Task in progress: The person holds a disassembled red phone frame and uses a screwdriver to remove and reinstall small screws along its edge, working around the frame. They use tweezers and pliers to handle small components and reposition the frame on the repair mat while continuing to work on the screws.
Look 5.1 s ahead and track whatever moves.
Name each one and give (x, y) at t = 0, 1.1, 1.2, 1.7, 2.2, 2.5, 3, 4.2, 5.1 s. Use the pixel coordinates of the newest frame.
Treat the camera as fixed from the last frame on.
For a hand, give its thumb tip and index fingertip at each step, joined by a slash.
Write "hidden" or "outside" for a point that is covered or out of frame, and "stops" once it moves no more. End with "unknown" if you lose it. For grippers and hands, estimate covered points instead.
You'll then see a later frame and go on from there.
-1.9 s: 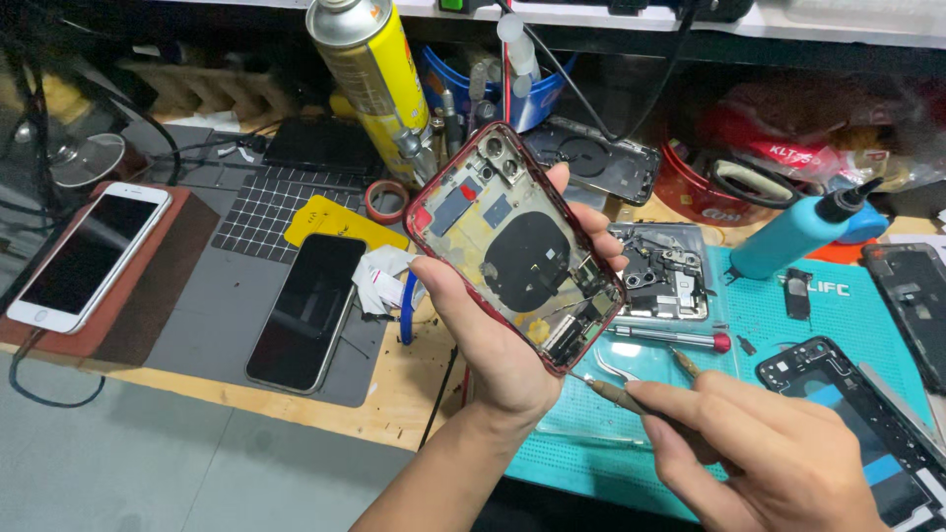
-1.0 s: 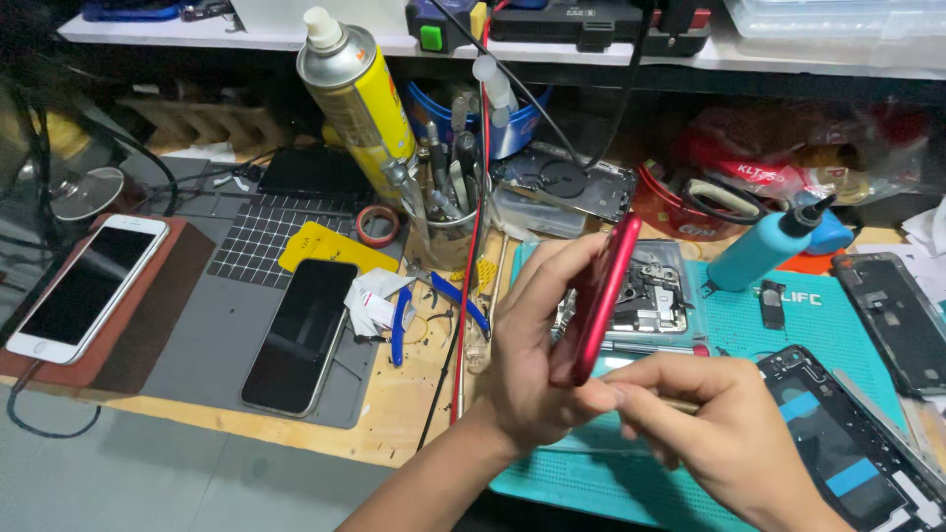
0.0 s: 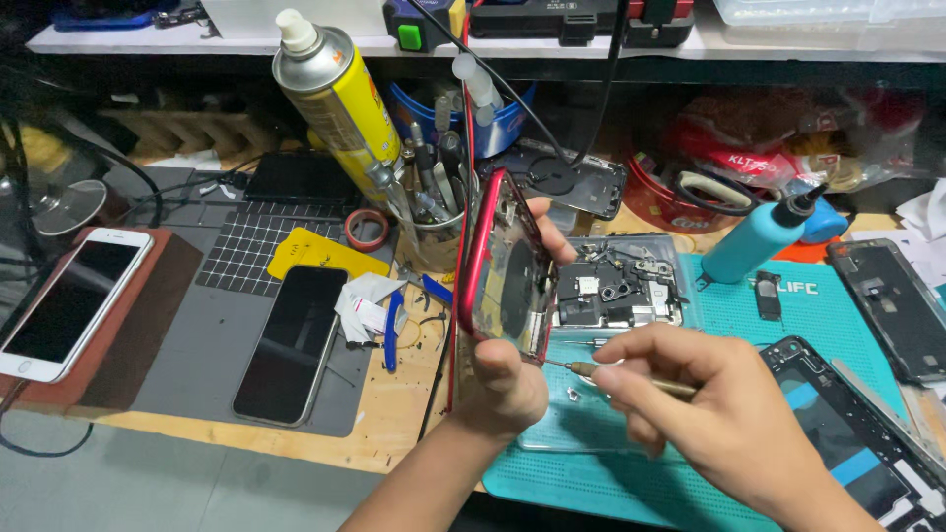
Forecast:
red phone frame: (507, 269) (510, 267) (508, 267) (484, 267) (422, 283) (419, 287) (549, 305) (568, 261) (580, 282)
brass screwdriver: (650, 383) (655, 380) (605, 370) (667, 383) (667, 322) (647, 319) (638, 294) (762, 305) (642, 430)
left hand: (475, 361)/(535, 206) (485, 360)/(541, 201) (482, 365)/(538, 206) (447, 365)/(506, 196) (363, 364)/(446, 208) (365, 371)/(446, 217) (476, 260)/(612, 286) (498, 221)/(615, 224) (501, 225)/(634, 234)
right hand: (610, 380)/(608, 371) (625, 384)/(619, 371) (634, 372)/(624, 386) (649, 390)/(640, 373) (668, 336)/(652, 323) (642, 325)/(629, 312) (631, 319)/(628, 313) (749, 339)/(760, 321) (642, 432)/(599, 378)

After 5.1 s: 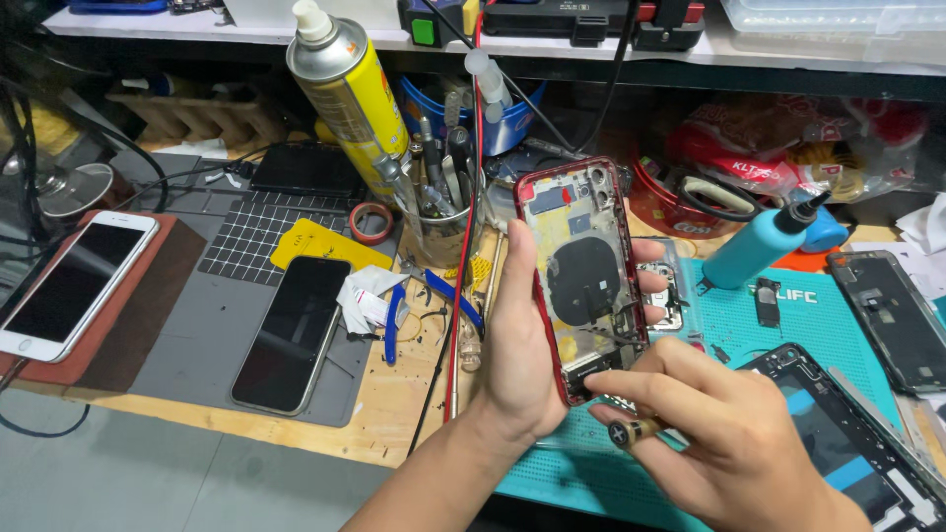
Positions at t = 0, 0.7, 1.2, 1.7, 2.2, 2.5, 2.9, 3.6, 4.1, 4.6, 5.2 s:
red phone frame: (582, 281) (592, 275) (583, 272) (572, 265) (573, 266) (574, 262) (575, 263) (572, 261) (564, 255) (542, 305) (598, 359)
brass screwdriver: (639, 430) (776, 432) (798, 447) (733, 407) (722, 381) (717, 371) (726, 369) (712, 365) (760, 346) (689, 312) (700, 298)
left hand: (506, 221)/(637, 235) (488, 204)/(652, 248) (477, 206)/(647, 261) (456, 216)/(630, 250) (466, 217)/(637, 258) (472, 213)/(639, 255) (474, 212)/(638, 253) (471, 210)/(632, 248) (493, 212)/(605, 202) (621, 356)/(471, 227) (505, 464)/(540, 322)
right hand: (638, 432)/(597, 378) (792, 400)/(752, 388) (799, 441)/(787, 402) (694, 407)/(674, 381) (696, 379)/(675, 362) (697, 369)/(672, 355) (704, 366)/(681, 351) (699, 362)/(675, 349) (751, 343)/(745, 336) (716, 340)/(699, 307) (684, 308)/(669, 332)

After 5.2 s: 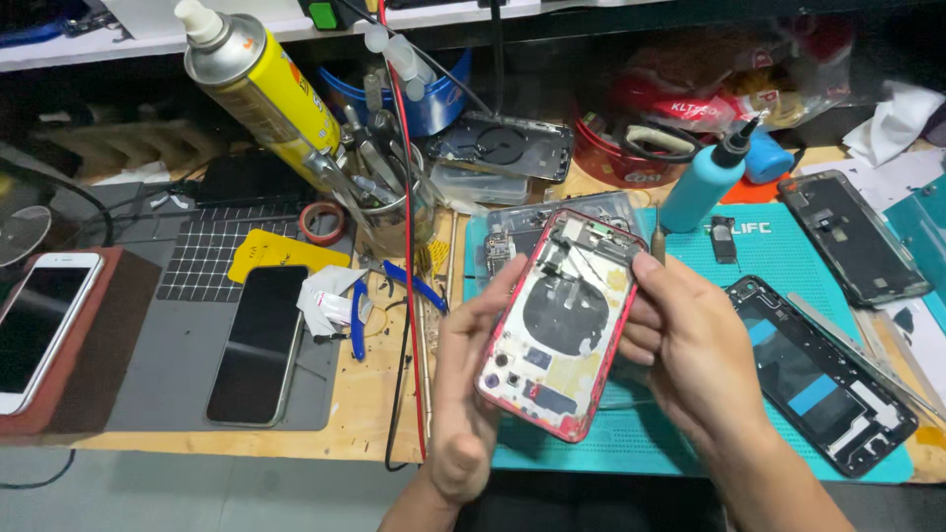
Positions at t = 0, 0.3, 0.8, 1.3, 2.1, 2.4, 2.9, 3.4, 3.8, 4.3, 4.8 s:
red phone frame: (562, 324) (575, 355) (546, 323) (475, 296) (590, 320) (599, 333) (598, 341) (562, 341) (587, 365) (575, 371) (576, 374)
brass screwdriver: (658, 247) (660, 263) (673, 264) (616, 319) (685, 298) (690, 298) (692, 310) (670, 298) (618, 309) (625, 288) (621, 306)
left hand: (467, 442)/(497, 297) (514, 314)/(543, 278) (496, 285)/(518, 271) (416, 264)/(435, 240) (534, 294)/(523, 234) (535, 296)/(537, 241) (549, 314)/(544, 245) (524, 294)/(543, 226) (535, 298)/(591, 254) (532, 280)/(616, 289) (536, 291)/(619, 306)
right hand: (645, 259)/(633, 286) (635, 268)/(614, 291) (661, 280)/(632, 270) (620, 338)/(608, 314) (644, 312)/(684, 338) (651, 317)/(654, 317) (659, 331)/(653, 318) (617, 307)/(618, 279) (592, 323)/(579, 296) (614, 303)/(597, 276) (590, 320)/(582, 287)

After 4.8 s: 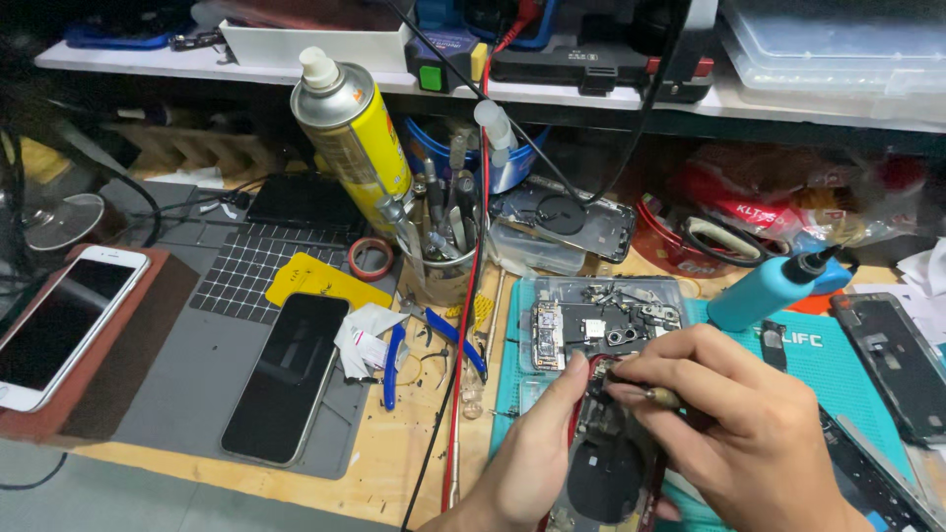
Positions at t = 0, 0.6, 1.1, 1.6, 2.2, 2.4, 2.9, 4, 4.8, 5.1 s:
red phone frame: (606, 458) (596, 439) (597, 443) (600, 449) (609, 454) (604, 455) (497, 422) (540, 433) (530, 426) (522, 427)
brass screwdriver: (665, 398) (680, 381) (696, 384) (691, 397) (681, 408) (700, 407) (664, 441) (684, 470) stops
brass screwdriver with blue band: (721, 469) (721, 469) (721, 469) (721, 469) (721, 469) (721, 469) (721, 469) (738, 423) (709, 365) (694, 359)
left hand: (574, 363)/(660, 394) (563, 322)/(653, 330) (560, 335)/(661, 357) (570, 337)/(671, 351) (569, 341)/(671, 356) (587, 358)/(658, 351) (460, 314)/(542, 306) (513, 325)/(591, 329) (506, 330)/(579, 341) (500, 328)/(576, 344)
right hand: (630, 405)/(626, 369) (633, 398)/(636, 363) (670, 379)/(658, 328) (653, 394)/(669, 382) (640, 405)/(663, 386) (659, 400)/(680, 383) (660, 454)/(664, 432) (743, 435)/(753, 423) (713, 354)/(694, 352) (706, 335)/(695, 348)

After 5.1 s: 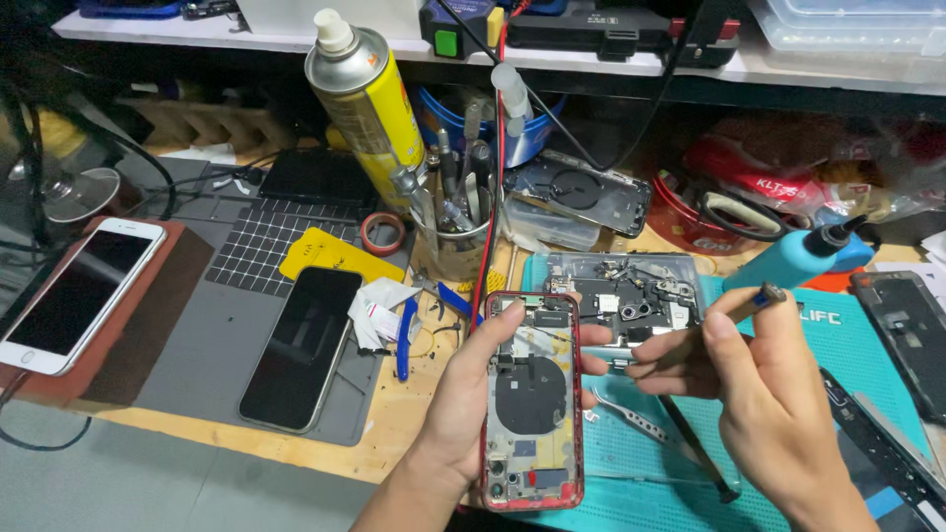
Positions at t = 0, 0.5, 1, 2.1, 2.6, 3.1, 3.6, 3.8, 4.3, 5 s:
red phone frame: (532, 400) (531, 393) (569, 420) (600, 436) (595, 437) (590, 433) (563, 414) (565, 405) (568, 363) (590, 371)
brass screwdriver with blue band: (709, 330) (715, 330) (741, 359) (697, 397) (693, 402) (652, 398) (700, 378) (705, 374) (682, 359) (666, 380)
left hand: (511, 302)/(588, 320) (509, 292)/(586, 307) (530, 302)/(630, 305) (564, 346)/(658, 326) (553, 346)/(648, 337) (572, 363)/(654, 321) (597, 413)/(629, 317) (600, 413)/(617, 318) (597, 373)/(606, 276) (598, 399)/(613, 284)
right hand: (720, 311)/(708, 325) (718, 320)/(705, 331) (719, 360)/(763, 342) (713, 406)/(750, 381) (685, 403)/(717, 376) (692, 444)/(716, 403) (681, 389)/(677, 351) (682, 383)/(677, 355) (679, 359)/(652, 354) (693, 368)/(662, 404)

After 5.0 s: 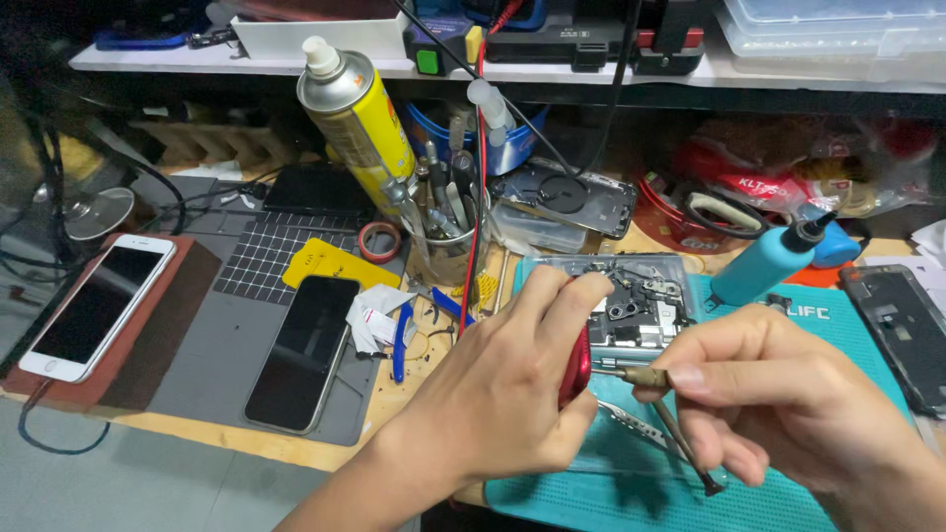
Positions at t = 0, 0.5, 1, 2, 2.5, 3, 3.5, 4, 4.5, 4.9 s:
red phone frame: (575, 369) (563, 313) (554, 337) (551, 359) (546, 359) (527, 408) (491, 370) (504, 384) (525, 407) (545, 407)
brass screwdriver with blue band: (658, 378) (655, 324) (629, 323) (629, 346) (671, 362) (692, 373) (712, 353) (683, 345) (707, 341) (729, 337)
left hand: (585, 397)/(594, 285) (567, 338)/(588, 253) (574, 356)/(596, 286) (576, 375)/(597, 305) (568, 378)/(589, 305) (564, 385)/(590, 317) (485, 323)/(521, 251) (512, 340)/(545, 301) (541, 364)/(570, 304) (562, 366)/(596, 308)
right hand: (681, 365)/(653, 402) (644, 338)/(629, 325) (651, 321)/(639, 338) (648, 355)/(631, 347) (646, 362)/(629, 335) (670, 382)/(655, 347) (701, 366)/(703, 348) (686, 342)/(663, 349) (693, 344)/(681, 349) (694, 344)/(689, 320)

